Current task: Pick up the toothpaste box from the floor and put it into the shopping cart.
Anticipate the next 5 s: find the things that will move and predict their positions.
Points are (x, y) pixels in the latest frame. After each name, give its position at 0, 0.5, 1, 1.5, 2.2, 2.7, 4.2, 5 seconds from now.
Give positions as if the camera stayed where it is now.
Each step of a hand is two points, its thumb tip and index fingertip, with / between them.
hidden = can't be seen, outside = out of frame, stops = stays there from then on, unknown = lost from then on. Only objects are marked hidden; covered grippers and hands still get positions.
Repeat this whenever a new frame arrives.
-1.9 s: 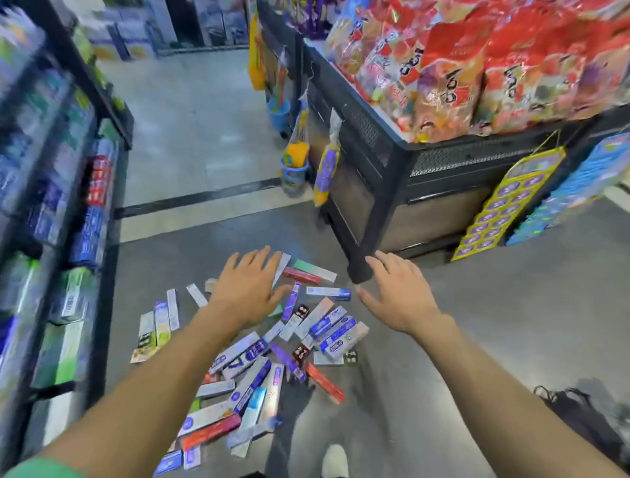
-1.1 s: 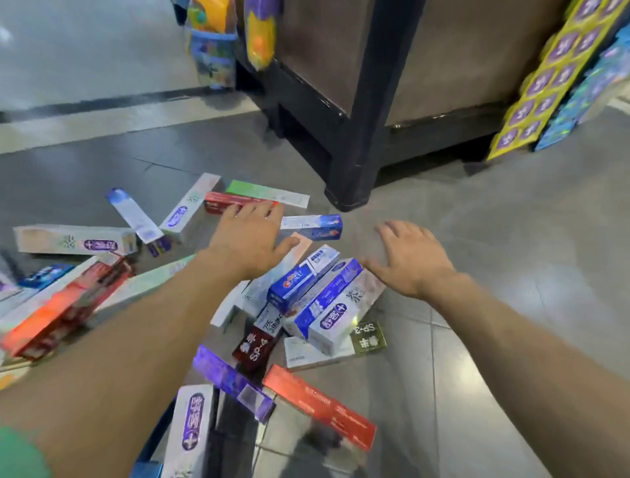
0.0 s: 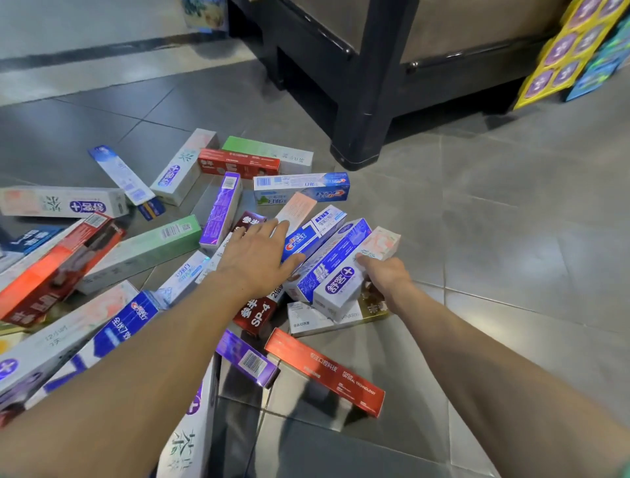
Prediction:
white and peach Saky toothpaste box: (354, 273) (355, 269) (396, 250) (420, 257) (382, 194) outside hidden hidden
shiny orange-red Canban toothpaste box: (325, 372) (325, 372) (325, 372) (361, 363) (315, 203) outside hidden hidden
left hand: (303, 251)/(285, 217) (300, 262)/(282, 231) (338, 351)/(328, 318) (348, 377)/(341, 349) (330, 174)/(319, 185) outside unknown
right hand: (355, 255)/(367, 262) (342, 256)/(363, 261) (391, 243)/(396, 253) (422, 252)/(432, 257) (386, 180)/(390, 187) outside unknown

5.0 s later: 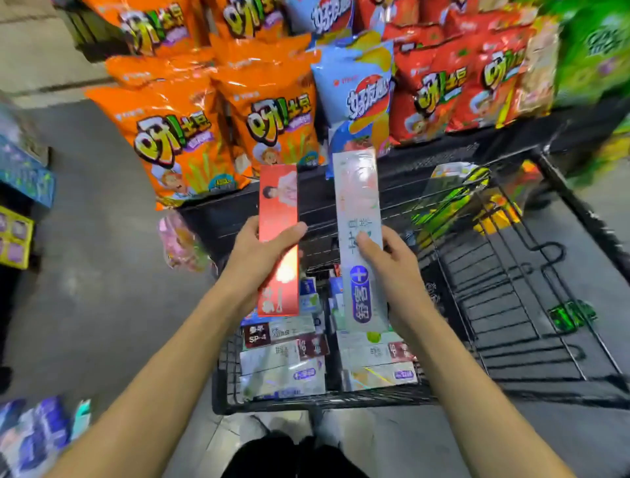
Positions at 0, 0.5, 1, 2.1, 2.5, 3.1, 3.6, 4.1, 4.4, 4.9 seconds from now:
white and peach Saky toothpaste box: (360, 239) (359, 276) (408, 317) (380, 377) (390, 376) (390, 376) (390, 376) (390, 376) hidden hidden
shiny orange-red Canban toothpaste box: (279, 239) (290, 275) (330, 290) (345, 315) (374, 329) (386, 351) (382, 355) (382, 355) hidden hidden
left hand: (308, 229)/(288, 224) (315, 276)/(294, 258) (350, 295)/(336, 278) (359, 326)/(349, 300) (376, 343)/(375, 318) (388, 353)/(382, 345) (384, 346)/(379, 327) (280, 288)/(268, 267) (110, 334)/(91, 323) outside
right hand: (359, 240)/(356, 234) (362, 269)/(362, 251) (397, 336)/(414, 312) (395, 367)/(384, 354) (397, 319)/(405, 309) (400, 304)/(413, 287) (395, 305)/(407, 287) (321, 281)/(327, 255) (167, 301)/(172, 269) outside

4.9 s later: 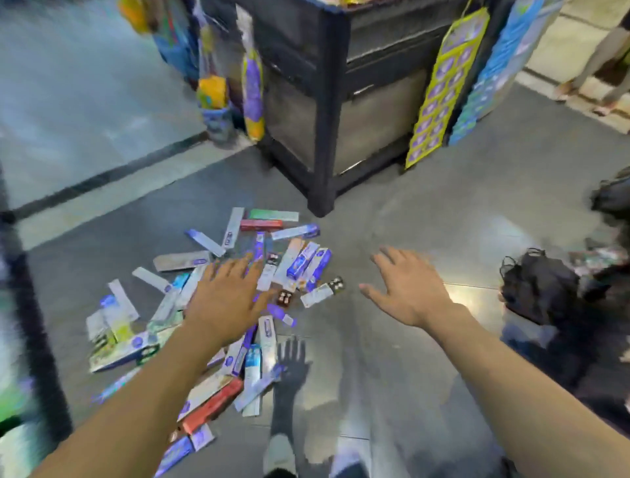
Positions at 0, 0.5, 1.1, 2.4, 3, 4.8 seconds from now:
blue and white toothpaste box with cinnamon picture: (239, 353) (239, 353) (239, 353) (231, 315) hidden hidden
purple and white Saky toothpaste box: (281, 314) (281, 314) (281, 314) (268, 286) outside hidden
left hand: (272, 288)/(259, 260) (242, 320)/(229, 305) (246, 341)/(233, 329) (240, 309)/(231, 306) outside unknown
right hand: (358, 284)/(370, 255) (276, 311)/(283, 291) (276, 328)/(278, 307) (262, 302)/(268, 287) outside unknown

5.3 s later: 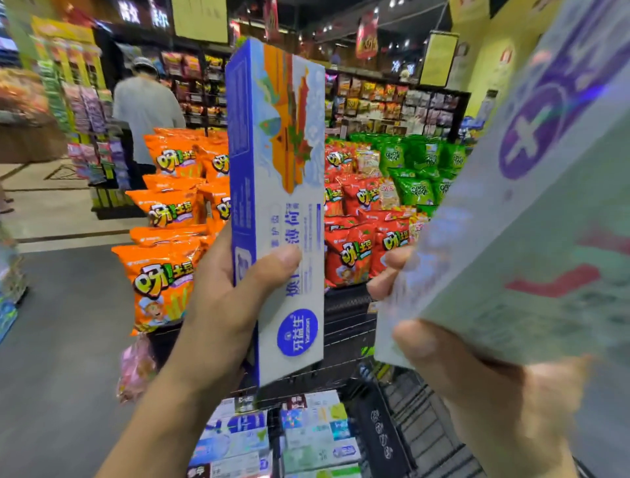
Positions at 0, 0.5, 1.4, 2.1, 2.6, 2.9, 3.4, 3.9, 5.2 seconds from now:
blue and white toothpaste box with cinnamon picture: hidden (298, 190) (328, 328) (323, 385) (316, 384) stops
purple and white Saky toothpaste box: hidden (417, 170) (347, 327) (343, 368) (329, 377) (309, 399) (306, 413) (301, 419) (301, 419)

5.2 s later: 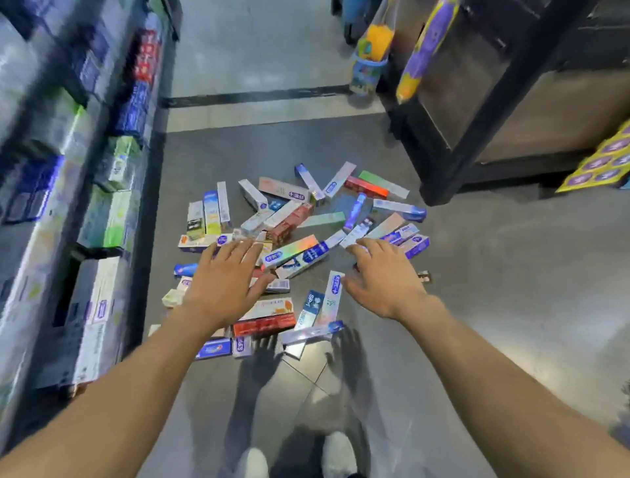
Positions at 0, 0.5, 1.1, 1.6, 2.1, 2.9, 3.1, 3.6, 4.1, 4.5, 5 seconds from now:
red and dark brown Canban toothpaste box: (264, 323) (264, 323) (264, 323) (268, 322) (277, 313) outside hidden hidden hidden hidden hidden
light blue Crest toothpaste box: (311, 332) (311, 332) (311, 332) (299, 324) (317, 316) outside hidden hidden hidden hidden hidden
left hand: (270, 270)/(257, 244) (264, 321)/(258, 299) (261, 333)/(254, 313) (266, 337)/(261, 315) (280, 323)/(266, 316) outside unknown
right hand: (344, 275)/(350, 246) (311, 319)/(317, 300) (305, 340)/(309, 318) (305, 332)/(313, 325) (311, 310)/(313, 313) outside unknown

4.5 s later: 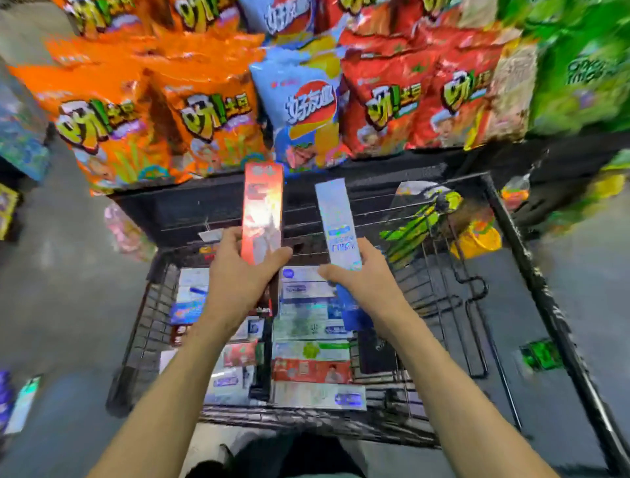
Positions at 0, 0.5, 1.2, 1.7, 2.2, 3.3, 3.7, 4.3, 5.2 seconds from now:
red and dark brown Canban toothpaste box: (262, 232) (316, 279) (322, 307) (310, 307) (310, 307) (310, 307) hidden hidden hidden
light blue Crest toothpaste box: (343, 251) (361, 269) (355, 291) (337, 294) (312, 327) (296, 329) hidden hidden hidden
left hand: (286, 251)/(260, 238) (311, 301)/(309, 283) (313, 319)/(313, 297) (308, 321)/(299, 298) (266, 310)/(262, 298) (144, 292)/(128, 264) outside outside outside
right hand: (319, 269)/(332, 255) (345, 281)/(351, 268) (344, 305)/(348, 291) (335, 314)/(338, 295) (324, 332)/(319, 315) (209, 282)/(213, 255) outside outside outside

